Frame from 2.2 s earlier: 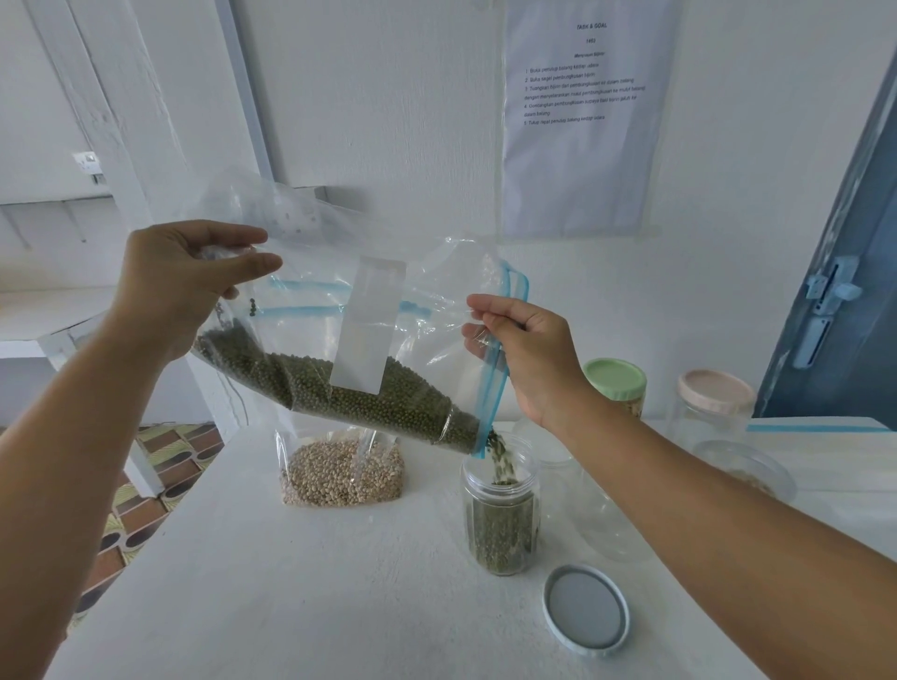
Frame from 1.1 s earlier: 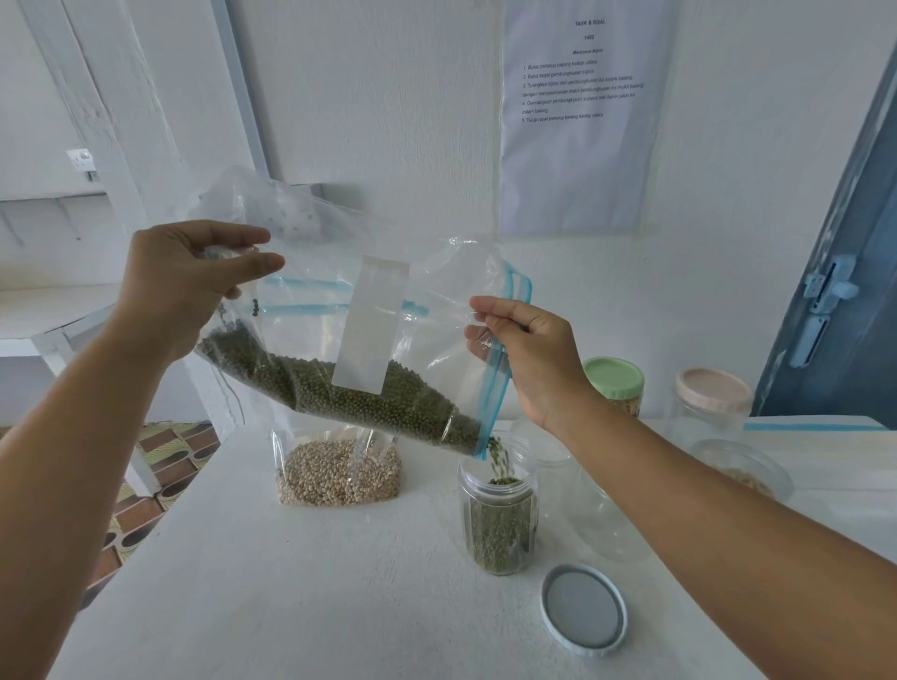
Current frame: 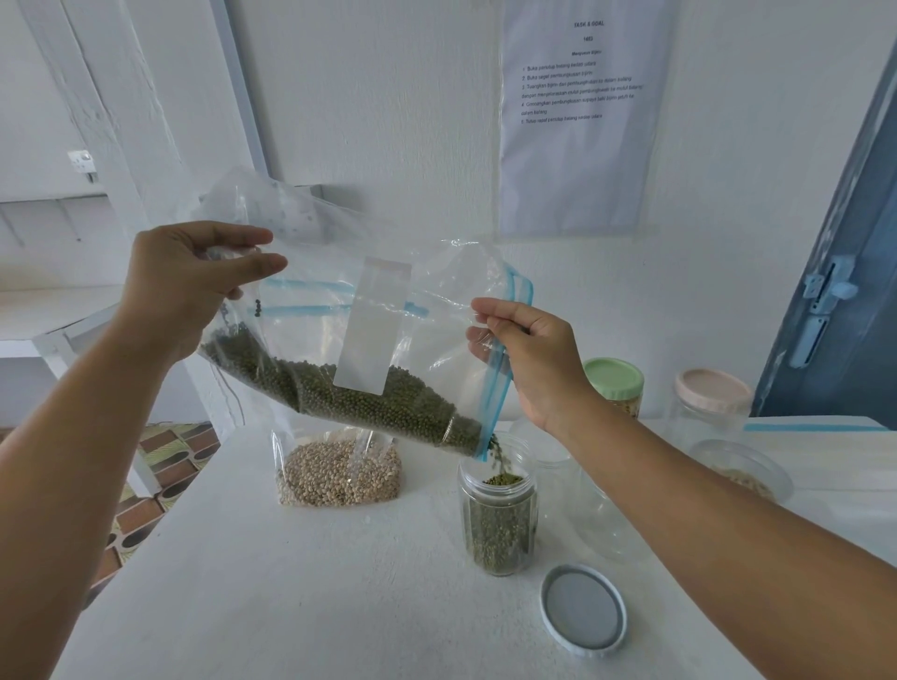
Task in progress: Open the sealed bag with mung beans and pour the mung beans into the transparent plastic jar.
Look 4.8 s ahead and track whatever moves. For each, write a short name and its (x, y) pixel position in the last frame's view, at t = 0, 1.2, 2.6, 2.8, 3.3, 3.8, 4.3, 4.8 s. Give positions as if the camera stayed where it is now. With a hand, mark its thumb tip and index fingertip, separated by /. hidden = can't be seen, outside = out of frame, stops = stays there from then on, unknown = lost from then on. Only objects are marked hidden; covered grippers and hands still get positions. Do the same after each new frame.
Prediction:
left hand: (280, 253)/(263, 229) (277, 251)/(262, 227) (292, 248)/(277, 225) stops
right hand: (491, 323)/(475, 309) (469, 335)/(477, 298) (476, 340)/(485, 306) stops

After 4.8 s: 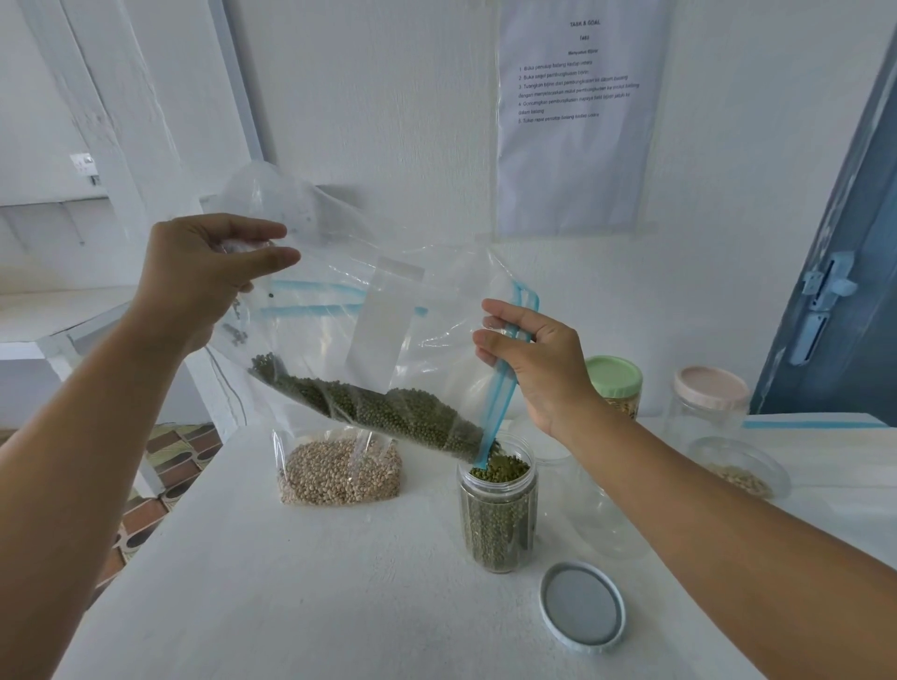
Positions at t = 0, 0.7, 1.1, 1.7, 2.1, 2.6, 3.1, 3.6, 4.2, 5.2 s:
left hand: (294, 247)/(280, 225) (295, 244)/(279, 221) (298, 243)/(284, 221) (298, 242)/(283, 218) (299, 243)/(285, 219) (297, 242)/(284, 217) (297, 245)/(284, 220) (292, 255)/(278, 234) (290, 250)/(275, 231) (287, 271)/(272, 252)

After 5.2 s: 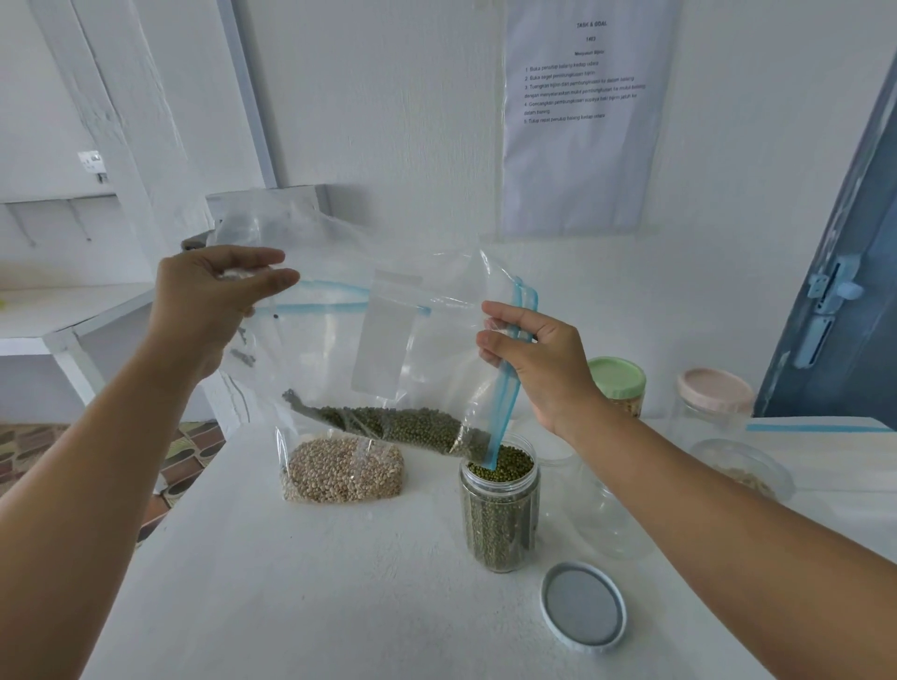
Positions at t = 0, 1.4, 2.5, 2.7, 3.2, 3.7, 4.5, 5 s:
clear zip bag of mung beans: (373, 344) (355, 434) (380, 438) (380, 438) (382, 433) (378, 432) (368, 429) (359, 431)
left hand: (293, 269)/(278, 249) (316, 489)/(309, 463) (381, 352)/(405, 345) (388, 356)/(410, 346) (367, 350)/(391, 345) (360, 347)/(381, 342) (335, 345)/(357, 335) (310, 356)/(329, 340)
right hand: (480, 339)/(484, 309) (415, 367)/(404, 346) (467, 432)/(453, 414) (473, 424)/(459, 418) (472, 406)/(452, 405) (475, 423)/(457, 415) (487, 386)/(457, 394) (473, 365)/(444, 383)

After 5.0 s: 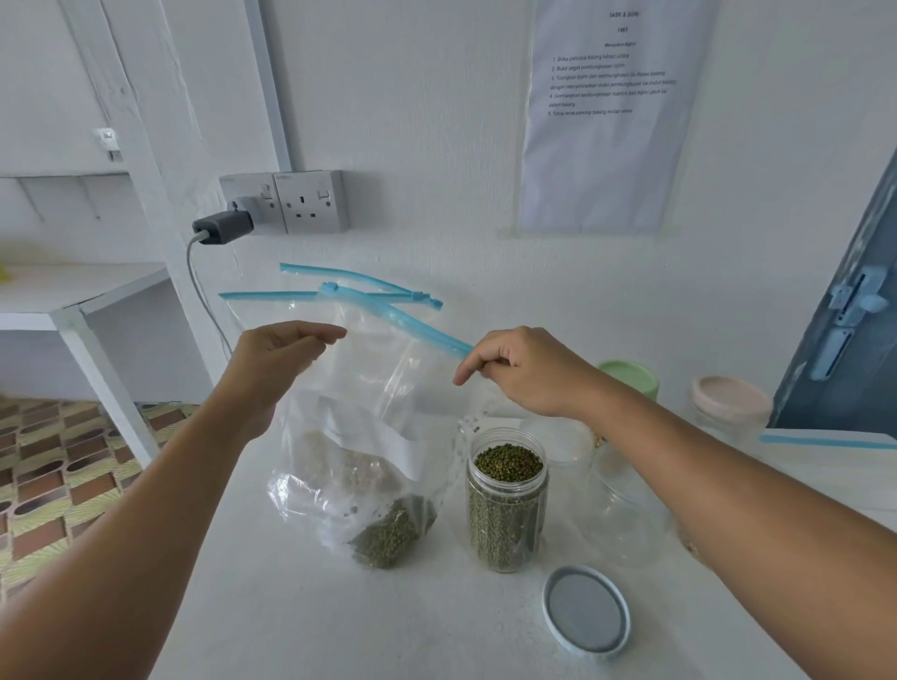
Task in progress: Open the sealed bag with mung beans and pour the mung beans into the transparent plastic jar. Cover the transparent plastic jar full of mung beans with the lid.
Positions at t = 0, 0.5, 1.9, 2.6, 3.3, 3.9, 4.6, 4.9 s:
clear zip bag of mung beans: (367, 423) (366, 433) (311, 437) (296, 441) stops
gray round jar lid: (587, 611) (587, 611) (587, 611) (587, 611) (582, 594) (588, 488) (509, 455) (506, 459)
left hand: (319, 345)/(340, 330) (314, 372)/(333, 353) (263, 390)/(254, 359) (555, 505)/(471, 414) (548, 512)/(494, 433) (543, 522)/(500, 433) (528, 522)/(503, 433) (523, 523)/(494, 429)
right hand: (486, 362)/(456, 379) (478, 392)/(457, 398) (409, 391)/(391, 359) (571, 528)/(564, 487) (567, 637)/(567, 536) (568, 527)/(571, 411) (485, 493)/(497, 396) (484, 497)/(491, 402)

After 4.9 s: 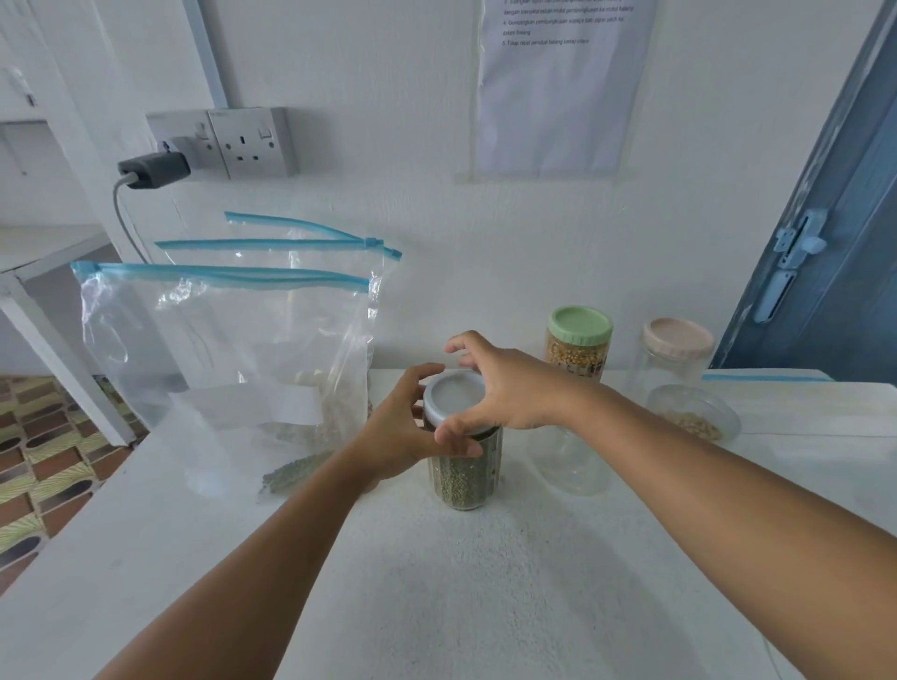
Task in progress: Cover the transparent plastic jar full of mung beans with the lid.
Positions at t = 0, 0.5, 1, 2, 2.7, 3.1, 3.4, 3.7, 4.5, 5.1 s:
left hand: (477, 457)/(451, 373) (469, 458)/(462, 377) (469, 461)/(464, 380) (471, 467)/(452, 372) (475, 468)/(450, 369) (475, 469)/(451, 368) (476, 469)/(447, 367) (475, 469)/(447, 365) (477, 470)/(454, 375) (470, 449)/(465, 362)
right hand: (437, 434)/(446, 346) (451, 431)/(451, 363) (456, 429)/(462, 366) (448, 417)/(478, 357) (456, 426)/(490, 382) (454, 429)/(486, 376) (446, 436)/(492, 381) (452, 430)/(477, 375) (443, 434)/(478, 382) (498, 413)/(501, 366)

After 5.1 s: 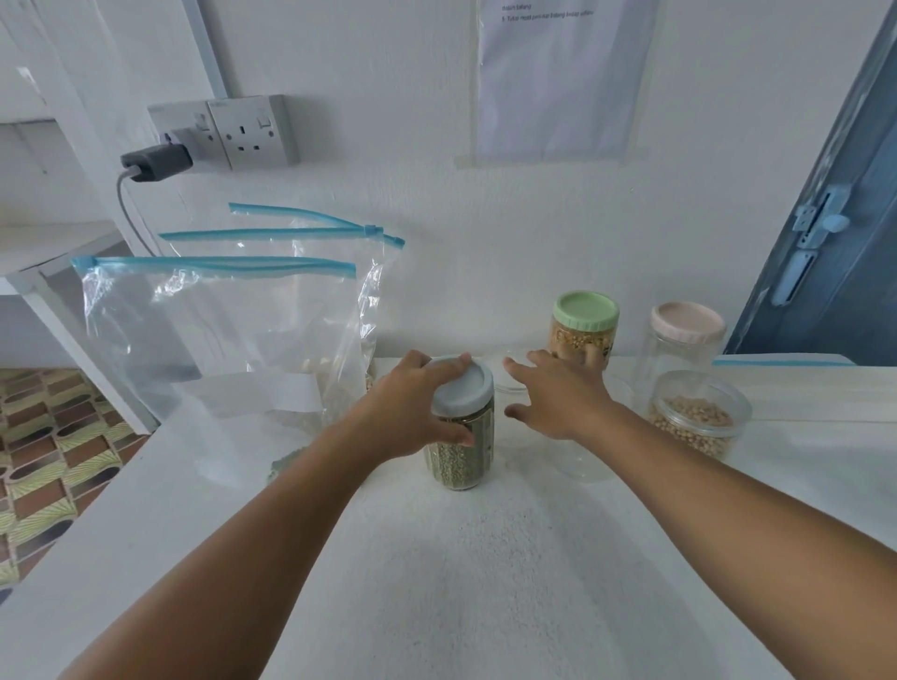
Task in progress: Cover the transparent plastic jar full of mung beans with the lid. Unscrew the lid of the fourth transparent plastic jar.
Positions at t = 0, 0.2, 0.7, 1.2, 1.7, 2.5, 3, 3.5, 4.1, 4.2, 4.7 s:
ribbed clear jar of mung beans: (460, 432) (443, 418) (443, 372) (502, 350) (515, 347) stops
gray round jar lid: (458, 386) (442, 372) (443, 328) (501, 315) (515, 315) stops
empty clear jar with clear lid: (583, 425) (581, 425) (508, 432) (509, 426) (504, 419) (512, 417) (511, 419) (508, 412) stops
empty clear jar with clear lid: (512, 393) (512, 393) (512, 393) (512, 393) (512, 393) (588, 422) (571, 490) (479, 501) (435, 482) stops
left hand: (471, 436)/(467, 349) (457, 420)/(447, 337) (465, 370)/(446, 305) (521, 353)/(504, 292) (537, 355)/(517, 289) (521, 428)/(521, 382) (522, 427)/(516, 385) (404, 458)/(424, 384) (448, 523)/(417, 425) (448, 523)/(415, 418) (452, 523)/(424, 420)
right hand: (501, 400)/(505, 353) (501, 396)/(502, 358) (500, 438)/(488, 387) (502, 436)/(489, 385) (499, 428)/(488, 379) (564, 417)/(579, 365) (545, 496)/(557, 416) (449, 519)/(457, 433) (412, 485)/(437, 405) (410, 489)/(440, 417) (414, 493)/(432, 409)

